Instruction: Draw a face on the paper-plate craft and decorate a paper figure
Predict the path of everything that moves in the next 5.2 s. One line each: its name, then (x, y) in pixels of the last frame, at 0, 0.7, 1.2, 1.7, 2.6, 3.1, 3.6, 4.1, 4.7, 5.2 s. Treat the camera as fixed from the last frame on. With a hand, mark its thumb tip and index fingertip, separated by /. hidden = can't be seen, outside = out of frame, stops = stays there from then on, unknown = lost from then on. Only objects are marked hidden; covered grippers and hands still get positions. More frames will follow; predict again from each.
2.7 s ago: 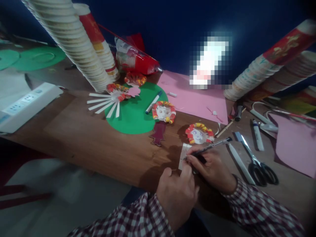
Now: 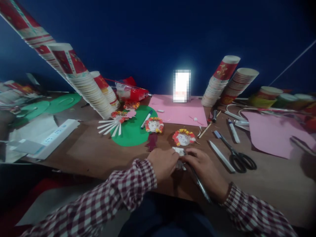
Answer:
black ballpoint pen: (198, 182) (199, 184) (199, 181) (196, 152) (195, 154) stops
small white paper cutout: (180, 155) (178, 161) (178, 161) (178, 162) (177, 162) stops
left hand: (176, 162)/(176, 160) (176, 156)/(179, 154) (177, 156)/(179, 154) (176, 154)/(180, 154) (175, 153)/(180, 154) stops
right hand: (187, 163)/(181, 159) (187, 164)/(181, 159) (188, 164)/(181, 159) (179, 155)/(179, 156) (177, 158)/(177, 159) stops

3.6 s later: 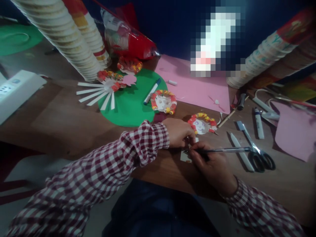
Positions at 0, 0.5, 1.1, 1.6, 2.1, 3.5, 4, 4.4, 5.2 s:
black ballpoint pen: (221, 150) (223, 151) (222, 153) (222, 153) (222, 152) (221, 150) (217, 150) (214, 151) (217, 151)

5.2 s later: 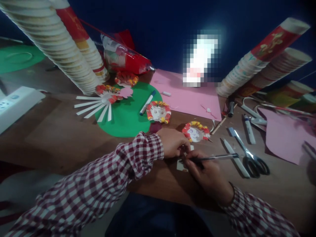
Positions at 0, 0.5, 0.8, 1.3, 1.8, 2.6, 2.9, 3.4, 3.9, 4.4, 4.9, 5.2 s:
black ballpoint pen: (211, 158) (210, 158) (210, 158) (210, 158) (229, 159) (217, 162) stops
right hand: (187, 160)/(185, 161) (187, 160)/(185, 163) (187, 161)/(185, 162) (188, 161)/(187, 164) (200, 158)/(199, 160) (189, 164)/(188, 164) (189, 164)/(188, 165) (190, 163)/(189, 165) stops

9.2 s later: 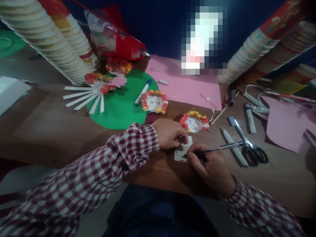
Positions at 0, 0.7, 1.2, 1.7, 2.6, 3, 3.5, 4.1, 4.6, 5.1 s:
left hand: (180, 145)/(186, 143) (180, 144)/(186, 143) (181, 146)/(186, 143) (180, 146)/(186, 143) (180, 150)/(184, 148) stops

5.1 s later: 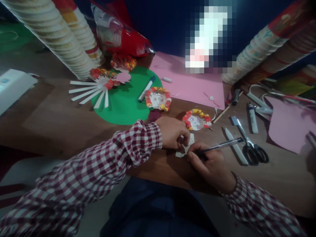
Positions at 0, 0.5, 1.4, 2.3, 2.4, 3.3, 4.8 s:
black ballpoint pen: (215, 147) (220, 144) (230, 184) (215, 187) (215, 188) (229, 148) (219, 148)
right hand: (189, 153)/(189, 155) (192, 151)/(192, 156) (207, 159)/(198, 149) (203, 162)/(192, 157) (202, 162)/(192, 157) (199, 149)/(196, 150) (194, 152)/(193, 155)

